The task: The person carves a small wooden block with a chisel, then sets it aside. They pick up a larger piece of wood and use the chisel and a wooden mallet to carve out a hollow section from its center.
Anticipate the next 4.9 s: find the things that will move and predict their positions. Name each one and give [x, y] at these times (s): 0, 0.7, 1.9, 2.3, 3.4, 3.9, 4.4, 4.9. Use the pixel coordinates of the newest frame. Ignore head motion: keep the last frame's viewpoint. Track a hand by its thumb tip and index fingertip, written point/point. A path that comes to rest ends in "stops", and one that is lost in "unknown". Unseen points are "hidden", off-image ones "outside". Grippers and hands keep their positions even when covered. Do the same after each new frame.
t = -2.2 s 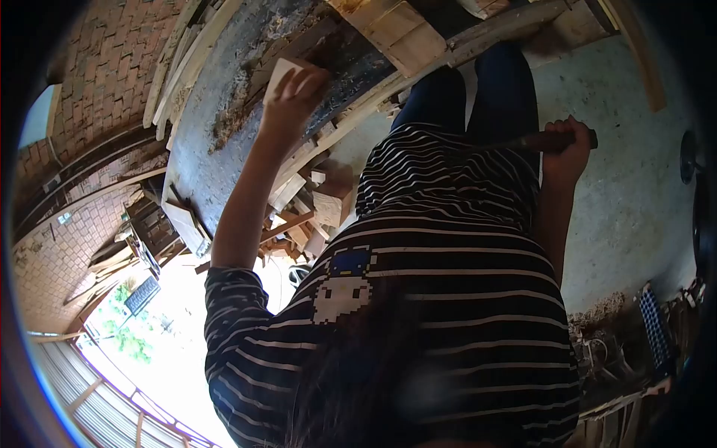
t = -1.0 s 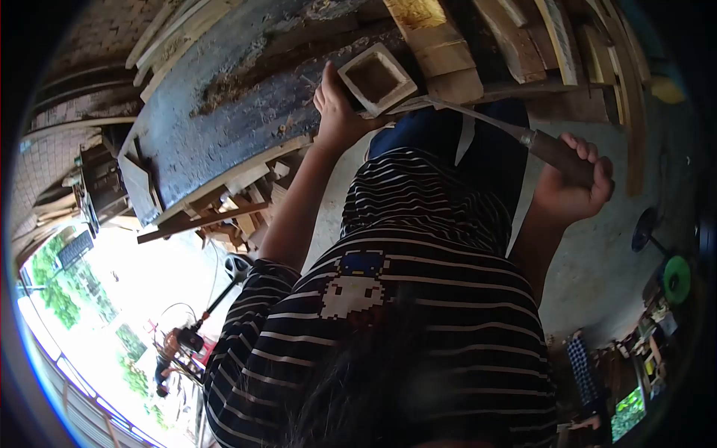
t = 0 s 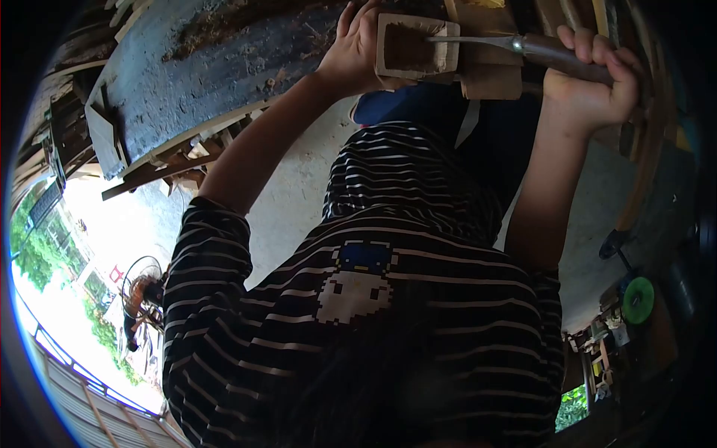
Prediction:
small hollow wooden block: [416, 47] [419, 44] [422, 41] [420, 42] [424, 36] stops
chisel with dark wooden handle: [524, 46] [503, 17] [511, 38] [542, 39] [599, 410] outside [577, 432] [586, 424]
left hand: [409, 85]/[404, 9] [406, 81]/[403, 9] [409, 83]/[406, 12] [408, 76]/[406, 18] [412, 70]/[388, 1] [413, 70]/[384, 0] stops
right hand: [616, 64]/[618, 61] outside/[585, 2] [589, 48]/[592, 55] [605, 36]/[608, 20] unknown

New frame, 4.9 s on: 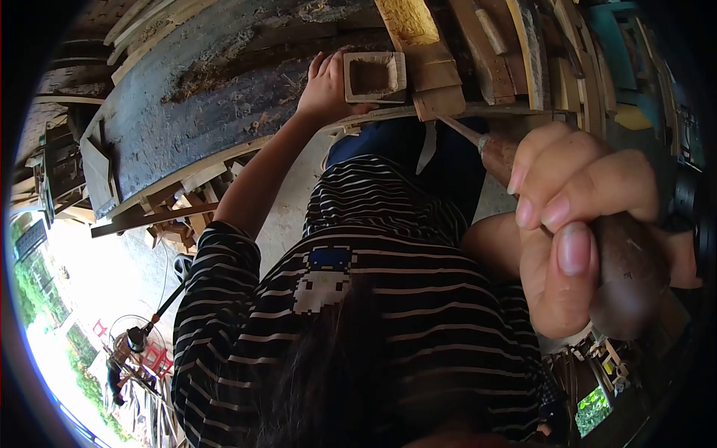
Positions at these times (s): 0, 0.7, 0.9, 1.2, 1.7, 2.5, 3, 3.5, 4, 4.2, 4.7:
chisel with dark wooden handle: [500, 160] [458, 93] [432, 68] [431, 39] [444, 57] [448, 51] [445, 84] [427, 52] [448, 69] stops
left hand: [370, 106]/[342, 50] [371, 107]/[347, 49] [370, 107]/[345, 50] [367, 110]/[344, 53] [368, 111]/[353, 57] [372, 109]/[346, 50] [370, 107]/[352, 59] [372, 110]/[345, 50] [375, 110]/[351, 49] [377, 108]/[346, 46] [378, 107]/[364, 55]
right hand: [574, 241]/[675, 230] [524, 103]/[586, 67] [454, 43]/[483, 33] [462, 5]/outside [494, 26]/[501, 33] [492, 23]/[500, 25] [511, 75]/[505, 83] [462, 32]/[469, 11] [504, 51]/[503, 56] [514, 59]/[519, 66] [502, 48]/[505, 50]

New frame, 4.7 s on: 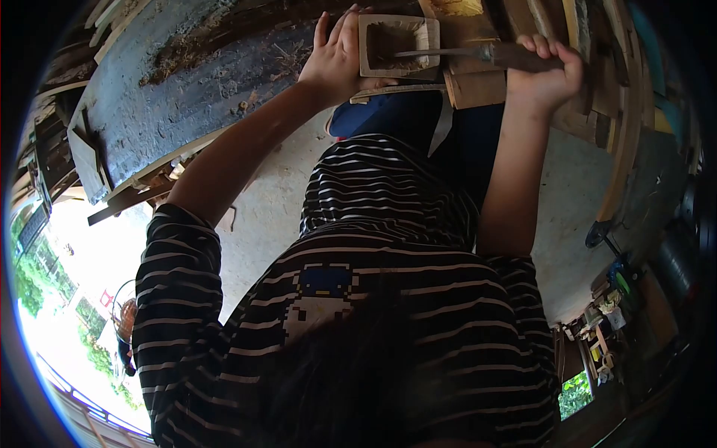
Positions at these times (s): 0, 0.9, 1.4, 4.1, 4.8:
chisel with dark wooden handle: [488, 53] [488, 67] [484, 31] outside [523, 5]
left hand: [392, 85]/[377, 20] [391, 86]/[362, 12] [392, 82]/[366, 10] [380, 79]/[355, 19] [391, 79]/[354, 12]
right hand: [560, 45]/[563, 47] [567, 68]/[565, 76] [559, 20]/[563, 28] unknown

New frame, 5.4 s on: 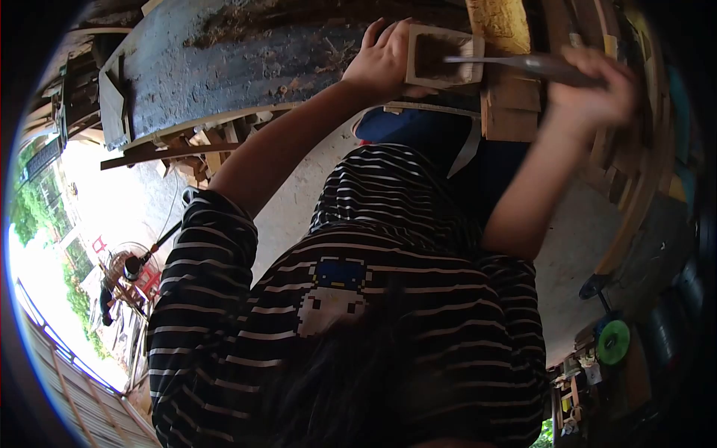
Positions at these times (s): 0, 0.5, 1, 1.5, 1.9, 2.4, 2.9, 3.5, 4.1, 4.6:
small hollow wooden block: [444, 58] [438, 59] [433, 59] [424, 53] [393, 8] outside outside [214, 11] [215, 67] [219, 65]
chisel with dark wooden handle: [529, 64] [536, 66] [543, 65] [549, 96] [553, 198] [541, 247] [545, 235] [540, 234] [559, 217] [561, 248]
left hand: [426, 94]/[410, 26] [426, 94]/[422, 37] [428, 96]/[423, 36] [424, 92]/[422, 34] [417, 53]/outside outside outside [204, 25]/[224, 14] [288, 28]/[208, 34] [524, 143]/[536, 76]
right hand: [606, 66]/[607, 73] [607, 80]/[615, 85] [618, 80]/[620, 82] [610, 123]/[614, 128] [585, 255]/[581, 240] [549, 290]/[545, 280] [559, 276]/[553, 267] [550, 278]/[543, 271] [563, 271]/[567, 266] [552, 305]/[568, 309]

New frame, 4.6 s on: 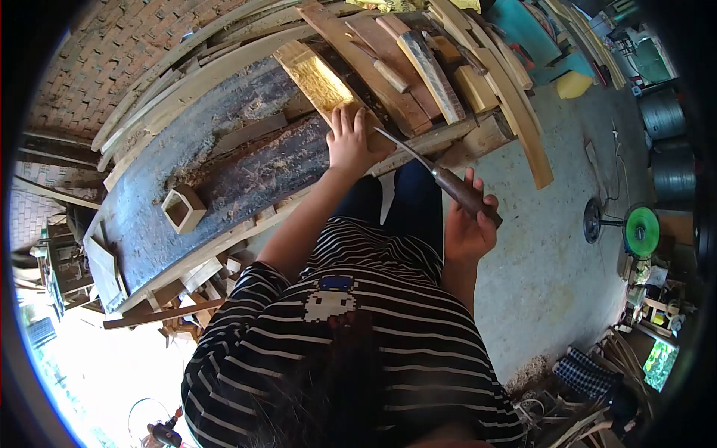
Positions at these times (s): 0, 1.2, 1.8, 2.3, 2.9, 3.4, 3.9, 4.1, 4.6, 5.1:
chisel with dark wooden handle: [438, 174] [365, 156] [359, 152] [358, 148] [360, 146] [354, 142] [354, 140] [355, 137] [368, 149] [370, 154]
long wooden piece with yellow carved hollow: [332, 99] [333, 127] [333, 127] [333, 127] [328, 122] [328, 125] [332, 123] [330, 124] [331, 116] [328, 115]
left hand: [389, 152]/[361, 108] [330, 360]/[288, 373] [341, 336]/[344, 331] [315, 353]/[335, 373] [294, 46]/[285, 42] [302, 50]/[299, 49] [301, 50]/[299, 48] [300, 50]/[299, 47] [330, 96]/[323, 83] [328, 107]/[321, 104]
right hand: [480, 215]/[492, 202] [383, 182]/[393, 166] [376, 188]/[383, 170] [374, 191]/[383, 164] [376, 182]/[378, 150] [368, 180]/[369, 146] [368, 172]/[372, 143] [367, 170]/[372, 159] [382, 184]/[389, 163] [390, 193]/[400, 175]

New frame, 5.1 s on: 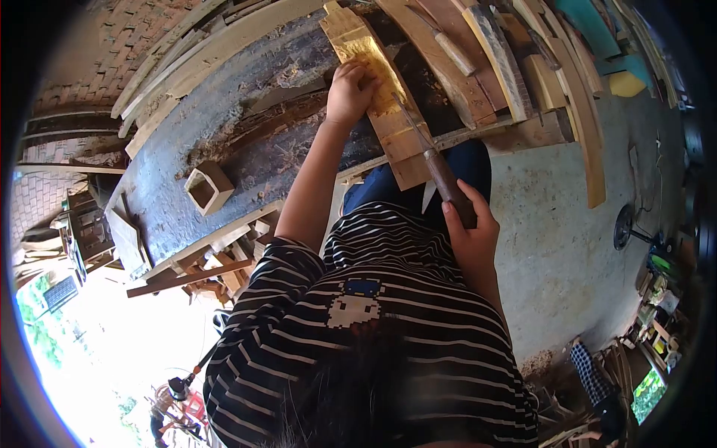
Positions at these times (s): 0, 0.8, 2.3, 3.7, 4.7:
chisel with dark wooden handle: [429, 153] [440, 168] [437, 177] [434, 172] [437, 149]
wooden bar mallet: [499, 62] [499, 62] [499, 62] [499, 62] [662, 252]
left hand: [378, 82]/[370, 77] [380, 90]/[376, 86] [468, 216]/[473, 199] [475, 207]/[471, 195] [479, 182]/[473, 150]
right hand: [447, 205]/[461, 184] [472, 215]/[483, 203] [514, 194]/[492, 194] [508, 175]/[482, 176] [559, 247]/[591, 211]

